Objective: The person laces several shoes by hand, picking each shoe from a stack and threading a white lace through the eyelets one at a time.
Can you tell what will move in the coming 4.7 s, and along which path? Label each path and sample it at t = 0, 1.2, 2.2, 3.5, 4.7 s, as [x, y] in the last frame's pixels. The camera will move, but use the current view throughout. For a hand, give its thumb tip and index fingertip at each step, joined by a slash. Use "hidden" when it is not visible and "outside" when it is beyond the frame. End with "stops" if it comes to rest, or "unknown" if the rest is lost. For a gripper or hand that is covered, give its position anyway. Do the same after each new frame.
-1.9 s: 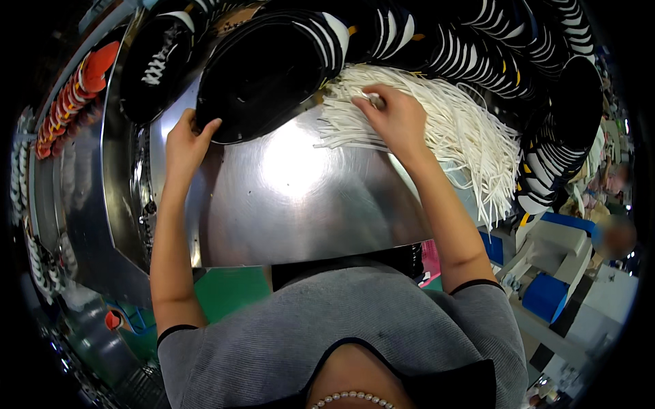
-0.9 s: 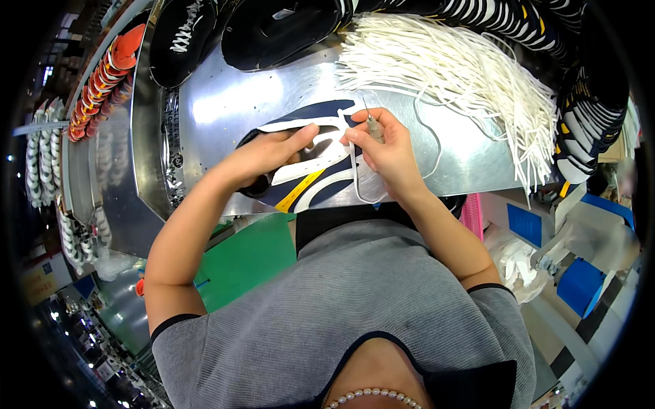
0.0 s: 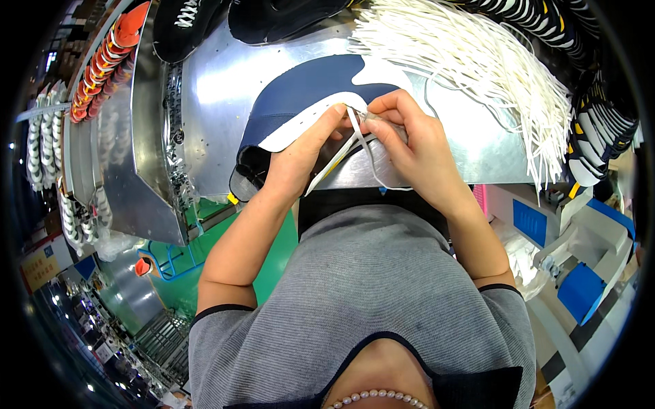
navy and white shoe upper: [307, 125] [303, 120] [335, 107] [331, 117] [333, 101]
white shoelace: [368, 158] [382, 154] [389, 154] [429, 130] [370, 155]
small lacing awl: [377, 121] [408, 68] [406, 100] [369, 112] [433, 99]
left hand: [338, 108]/[346, 110] [317, 153]/[316, 122] [339, 123]/[335, 106] [361, 126]/[364, 103] [294, 100]/[295, 89]
right hand: [370, 122]/[377, 112] [379, 66]/[387, 67] [377, 108]/[376, 99] [377, 125]/[383, 113] [399, 101]/[417, 90]

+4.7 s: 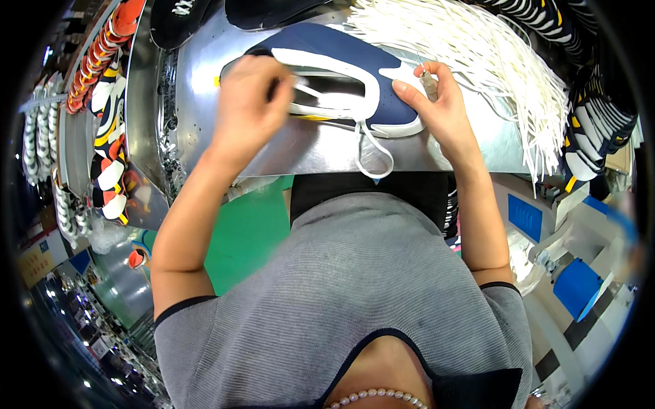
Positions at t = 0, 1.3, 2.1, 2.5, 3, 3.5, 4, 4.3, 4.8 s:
navy and white shoe upper: [327, 84] [334, 103] [343, 108] [345, 111] [351, 111] [352, 111] [352, 124] [350, 112] [353, 111]
white shoelace: [363, 138] [375, 128] [381, 137] [380, 138] [386, 135] [387, 128] [391, 120] [376, 124] [388, 115]
small lacing awl: [429, 84] [395, 89] [391, 101] [395, 111] [398, 117] hidden hidden hidden [387, 148]
left hand: [288, 81]/[290, 71] [363, 80]/[355, 97] [372, 96]/[363, 93] [370, 104]/[363, 99] [367, 106]/[360, 94] [368, 108]/[360, 97] [256, 133]/[266, 120] [346, 146]/[345, 136] [364, 136]/[344, 113]
right hand: [393, 85]/[413, 76] [374, 93]/[388, 69] [370, 110]/[386, 85] [382, 112]/[396, 96] [396, 117]/[400, 119] [417, 81]/[414, 81] [396, 82]/[404, 74] [407, 67]/[407, 57] [389, 152]/[397, 139]

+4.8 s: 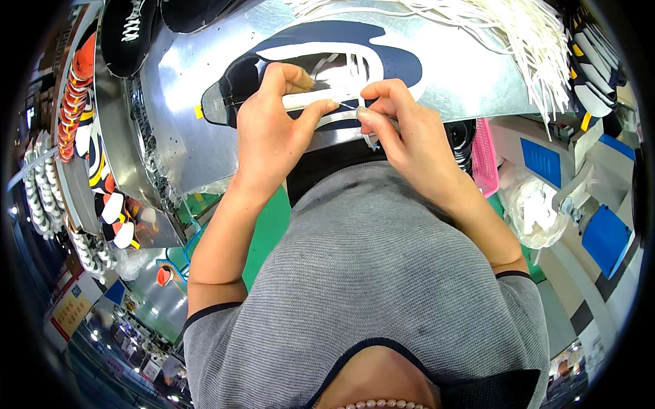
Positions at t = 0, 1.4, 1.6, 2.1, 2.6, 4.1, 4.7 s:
navy and white shoe upper: [312, 80] [294, 91] [292, 91] [295, 90] [299, 81] [291, 70] [290, 70]
white shoelace: [353, 74] [337, 90] [335, 93] [338, 100] [334, 76] [327, 56] [333, 51]
small lacing awl: [360, 110] [344, 50] [346, 51] [344, 76] [398, 61] [351, 47] [362, 90]
left hand: [332, 104]/[302, 85] [324, 86]/[298, 61] [316, 81]/[291, 65] [310, 91]/[294, 73] [294, 74]/[279, 55] [329, 85]/[305, 72] [325, 86]/[305, 81]
right hand: [364, 115]/[370, 98] [317, 68]/[318, 64] [320, 65]/[316, 51] [342, 83]/[351, 74] [378, 72]/[385, 52] [328, 50]/[332, 38] [358, 92]/[367, 84]

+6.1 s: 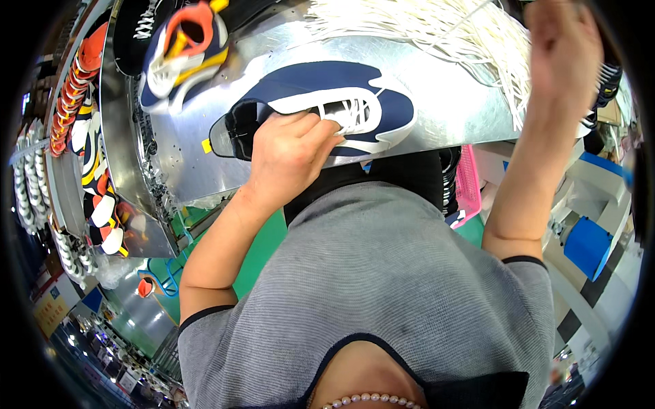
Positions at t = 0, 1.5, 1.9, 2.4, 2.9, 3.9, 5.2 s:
navy and white shoe upper: [315, 110] [275, 118] [297, 126] [301, 118] [316, 114] [309, 107] [318, 108]
white shoelace: [353, 110] [329, 109] [346, 117] [338, 103] [335, 110] [333, 93] [347, 103]
small lacing awl: hidden hidden hidden [368, 100] [367, 113] [355, 99] [362, 51]
left hand: [337, 138]/[331, 131] [316, 112]/[313, 89] [324, 113]/[298, 76] [324, 112]/[307, 77] [319, 86]/[316, 71] [330, 130]/[313, 109] [333, 143]/[317, 108]

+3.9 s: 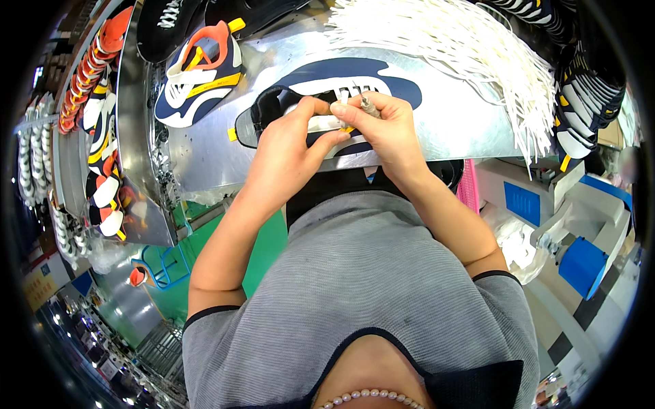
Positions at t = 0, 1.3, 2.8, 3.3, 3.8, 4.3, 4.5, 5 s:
navy and white shoe upper: [327, 107] [333, 111] [326, 128] [324, 126] [186, 96] [155, 21] [165, 12] [165, 12]
white shoelace: [346, 100] [359, 111] [164, 16] stops
small lacing awl: [368, 106] [379, 61] [381, 78] [365, 67] [345, 54] [413, 88] [435, 73] [369, 4]
shoe upper with orange lining: [200, 77] [200, 77] [161, 79] [100, 100] [40, 138] hidden hidden hidden
navy and white shoe upper: [256, 12] [256, 12] [256, 12] [256, 12] [256, 12] [256, 12] [256, 12] [200, 88]
left hand: [343, 133]/[328, 112] [344, 146]/[332, 111] [201, 79]/[198, 68] [250, 172]/[239, 168] [172, 109]/[184, 69] outside outside [184, 88]/[151, 76]
right hand: [335, 110]/[341, 120] [379, 65]/[374, 67] [382, 80]/[378, 78] [380, 75]/[375, 75] [344, 52]/[336, 57] [395, 92]/[400, 84] [418, 69]/[420, 59] [359, 8]/[361, 4]

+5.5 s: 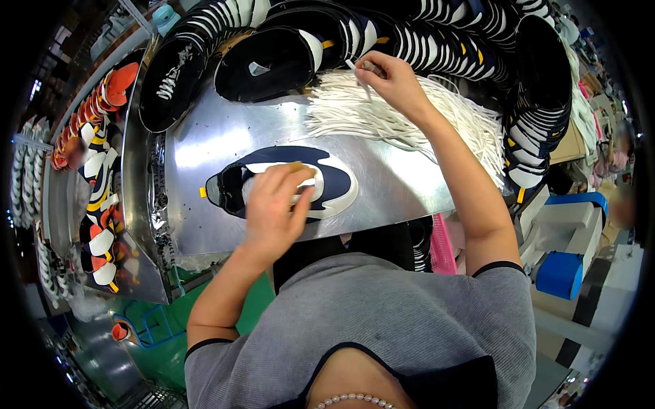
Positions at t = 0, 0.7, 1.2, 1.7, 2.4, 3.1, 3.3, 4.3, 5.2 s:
small lacing awl: [372, 69] [342, 167] [340, 173] [336, 185] hidden hidden hidden [326, 130] [367, 172]
navy and white shoe upper: [285, 184] [286, 202] [284, 181] [287, 185] [275, 180] [281, 175] [289, 177] [277, 115] [294, 179]
white shoelace: [362, 86] [329, 180] [325, 190] [321, 192] [329, 195] [335, 197] [316, 178] [301, 140] [336, 185]
left hand: [313, 193]/[313, 174] [285, 168]/[287, 198] [306, 168]/[320, 172] [305, 179]/[315, 179] [293, 178]/[298, 176] [274, 181]/[272, 173] [275, 202]/[273, 192] [283, 157]/[284, 141] [304, 195]/[297, 183]
right hand: [357, 73]/[356, 67] [321, 173]/[321, 164] [317, 175]/[328, 161] [331, 191]/[337, 181] [318, 175]/[320, 165] [311, 154]/[327, 133] [323, 151]/[336, 137] [310, 131]/[321, 132] [348, 180]/[345, 173]

